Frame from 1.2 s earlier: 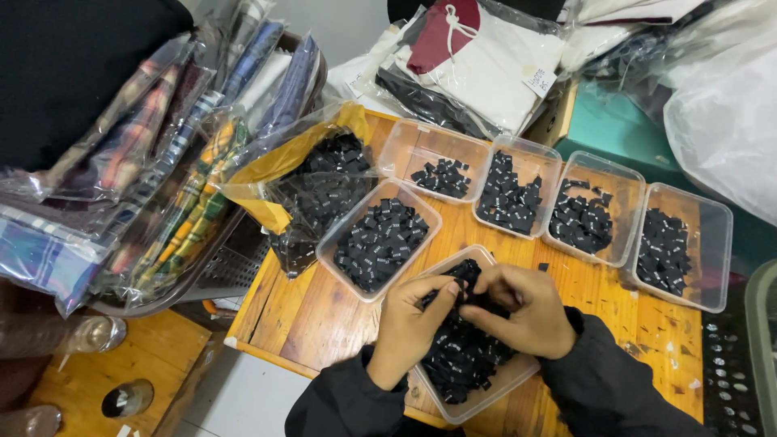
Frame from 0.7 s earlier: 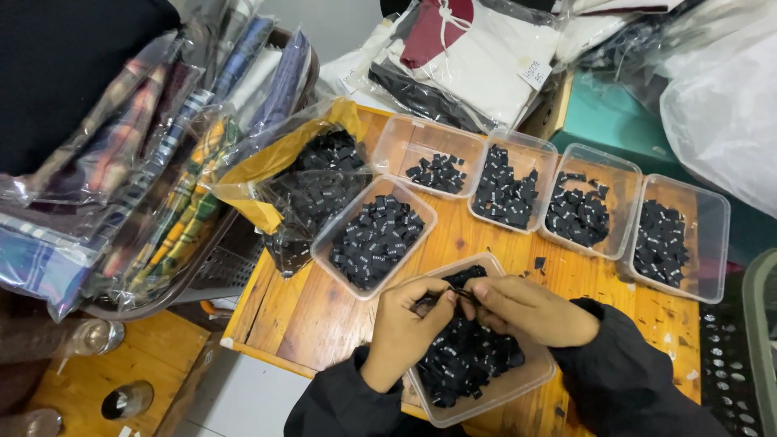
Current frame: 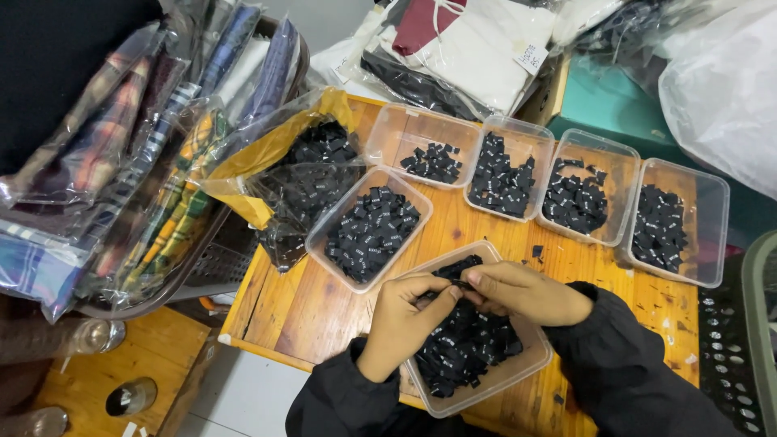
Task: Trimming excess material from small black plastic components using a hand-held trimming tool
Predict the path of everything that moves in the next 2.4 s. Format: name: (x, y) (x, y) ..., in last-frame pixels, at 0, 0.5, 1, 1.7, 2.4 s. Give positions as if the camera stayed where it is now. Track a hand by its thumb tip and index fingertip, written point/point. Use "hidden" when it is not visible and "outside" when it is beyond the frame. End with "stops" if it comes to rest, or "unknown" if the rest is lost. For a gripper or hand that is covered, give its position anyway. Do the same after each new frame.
small black thread snips: (466, 286) (466, 288) (470, 283) (492, 263) (506, 276)
left hand: (459, 291)/(467, 292) (460, 294)/(466, 295) (457, 290)/(465, 288) (450, 283)/(456, 280) (450, 278)/(456, 277)
right hand: (468, 276)/(483, 306) (467, 278)/(477, 309) (470, 270)/(482, 300) (463, 278)/(466, 285) (505, 249)/(479, 279)

